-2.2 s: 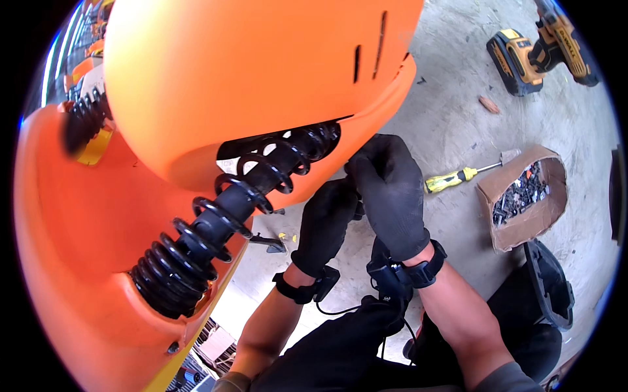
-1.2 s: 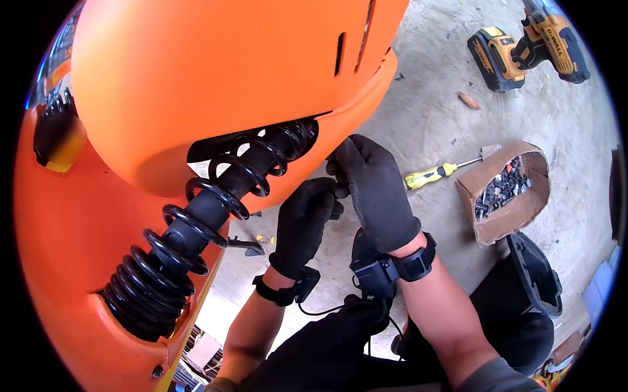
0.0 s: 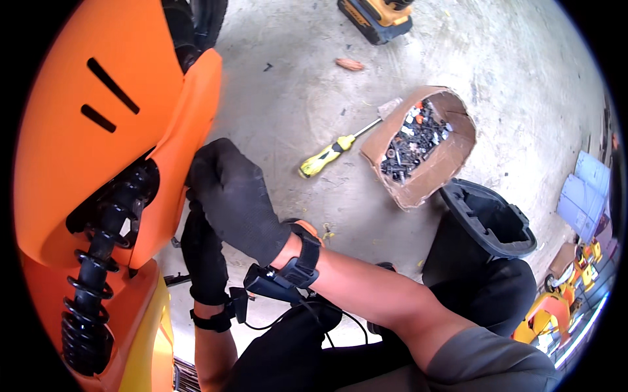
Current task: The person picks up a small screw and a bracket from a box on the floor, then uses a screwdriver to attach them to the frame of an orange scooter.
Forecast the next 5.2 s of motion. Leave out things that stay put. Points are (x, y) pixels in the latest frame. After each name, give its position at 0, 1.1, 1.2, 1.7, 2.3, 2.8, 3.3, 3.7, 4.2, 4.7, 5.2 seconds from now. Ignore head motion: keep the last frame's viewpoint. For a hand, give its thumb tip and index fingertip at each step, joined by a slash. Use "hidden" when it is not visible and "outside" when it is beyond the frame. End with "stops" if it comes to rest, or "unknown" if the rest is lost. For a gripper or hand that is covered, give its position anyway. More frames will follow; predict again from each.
small metal screw: hidden hidden hidden hidden hidden hidden (242, 219) (307, 213) (507, 234) (508, 213) (499, 220)
left hand: (216, 221)/(208, 198) (216, 224)/(213, 207) (217, 223)/(212, 205) (213, 220)/(214, 208) (217, 222)/(217, 206) (217, 221)/(218, 207) (229, 220)/(232, 202) (299, 224)/(300, 207) (326, 198)/(326, 184) (372, 208)/(366, 195) (372, 208)/(365, 194)
right hand: (199, 166)/(199, 168) (198, 169)/(202, 163) (194, 170)/(198, 169) (198, 173)/(204, 159) (202, 177)/(203, 162) (197, 175)/(201, 169) (254, 225)/(259, 225) (313, 223)/(330, 217) (518, 246)/(515, 229) (520, 220)/(512, 201) (510, 224)/(501, 214)

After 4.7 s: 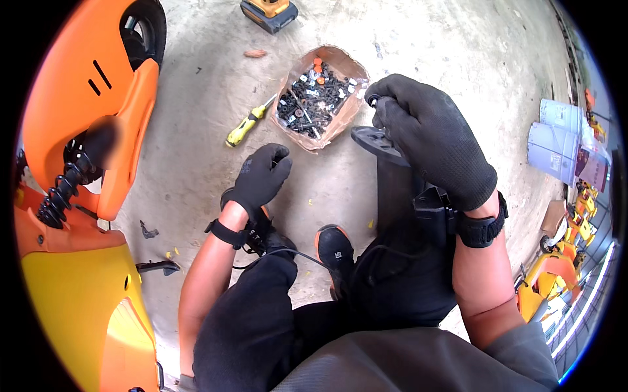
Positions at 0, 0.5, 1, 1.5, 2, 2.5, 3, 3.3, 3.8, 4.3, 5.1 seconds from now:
yellow-handled screwdriver: (250, 121) (250, 121) (250, 121) (250, 121) (250, 121) (250, 121) (257, 118) (252, 120) (252, 100) (264, 99) (261, 99)
small cardboard box of screws: (319, 98) (319, 98) (319, 98) (319, 98) (319, 98) (319, 98) (319, 98) (319, 98) (319, 98) (314, 99) (322, 115)
black plastic storage bin: (394, 171) (394, 171) (394, 171) (394, 171) (394, 171) (394, 171) (394, 171) (394, 171) (394, 171) (410, 182) (412, 169)
left hand: (289, 161)/(285, 154) (289, 163)/(285, 154) (235, 133)/(238, 129) (125, 155)/(140, 131) (117, 161)/(134, 125) (188, 135)/(194, 132) (253, 144)/(245, 127) (249, 144)/(240, 137) (262, 115)/(257, 122) (284, 119)/(268, 119) (266, 129)/(268, 116)
right hand: (386, 101)/(379, 93) (378, 108)/(371, 107) (373, 106)/(369, 107) (357, 116)/(361, 109) (348, 128)/(351, 117) (351, 128)/(351, 115) (347, 118)/(349, 113) (352, 112)/(354, 107) (445, 111)/(448, 96) (403, 176)/(396, 155) (415, 178)/(401, 160)

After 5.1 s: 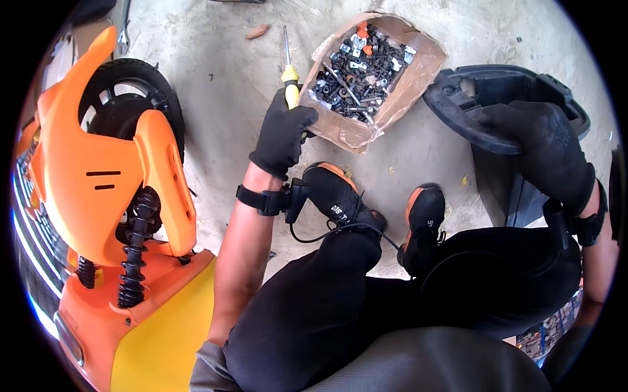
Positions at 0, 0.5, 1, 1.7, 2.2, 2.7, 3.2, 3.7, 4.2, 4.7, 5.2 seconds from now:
yellow-handled screwdriver: (290, 80) (278, 73) (253, 24) hidden hidden hidden hidden hidden hidden hidden hidden
small cardboard box of screws: (371, 78) (363, 62) (422, 27) hidden hidden hidden hidden hidden hidden hidden hidden
black plastic storage bin: (505, 142) (509, 133) (527, 164) (581, 301) hidden hidden hidden hidden hidden hidden hidden
left hand: (313, 110)/(311, 93) (305, 121)/(304, 89) (303, 123)/(309, 99) outside unknown
right hand: (509, 143)/(489, 120) (509, 129)/(491, 105) (493, 113)/(477, 91) (584, 290)/(600, 265) unknown

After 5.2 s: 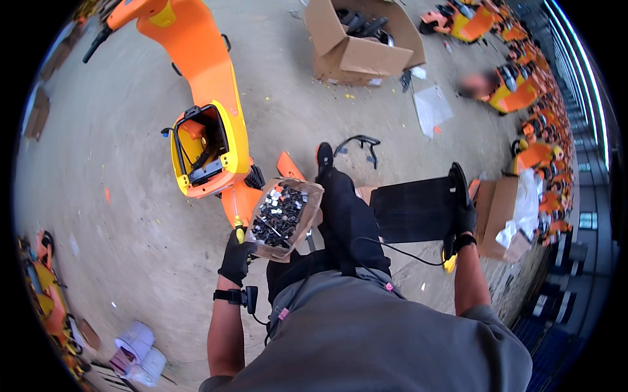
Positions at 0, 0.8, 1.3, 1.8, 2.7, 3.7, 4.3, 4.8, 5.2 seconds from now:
yellow-handled screwdriver: (239, 228) (278, 149) (282, 150) (286, 150) (294, 154) stops
small cardboard box of screws: (284, 217) (297, 118) (292, 134) (295, 138) (299, 131) stops
black plastic storage bin: (420, 209) (384, 114) (381, 114) (382, 113) (382, 113) hidden hidden hidden hidden
oblong orange plastic cover: (289, 167) (289, 167) (289, 167) (289, 167) (289, 167) (289, 167) (301, 179) (276, 164) (282, 171)
left hand: (252, 244)/(249, 229) (294, 161)/(280, 161) (295, 155)/(290, 154) (301, 150)/(289, 156) (316, 210)/(297, 203) (323, 212)/(302, 210) (297, 221)/(281, 215) stops
right hand: (459, 202)/(462, 196) (378, 101)/(375, 98) (366, 97)/(361, 94) (312, 133)/(314, 125) (292, 98)/(290, 97) (276, 164)/(275, 160) (299, 178)/(303, 177) (273, 156)/(280, 155) (296, 162)/(293, 159)

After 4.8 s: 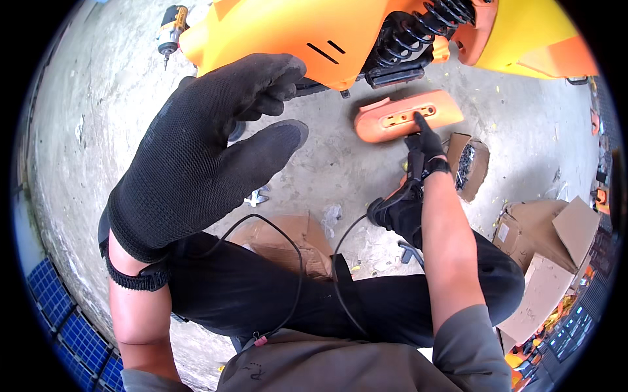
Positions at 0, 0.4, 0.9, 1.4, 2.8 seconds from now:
oblong orange plastic cover: (408, 116) (402, 125) (402, 125) (402, 123) (444, 217)
left hand: (278, 140)/(296, 68) (281, 149)/(307, 80) (290, 163)/(320, 88) (308, 174)/(337, 106) (351, 174)/(356, 163)
right hand: (414, 113)/(412, 126) (391, 157)/(396, 151) (361, 184)/(369, 181) (388, 129)/(389, 134) (427, 152)/(417, 150)

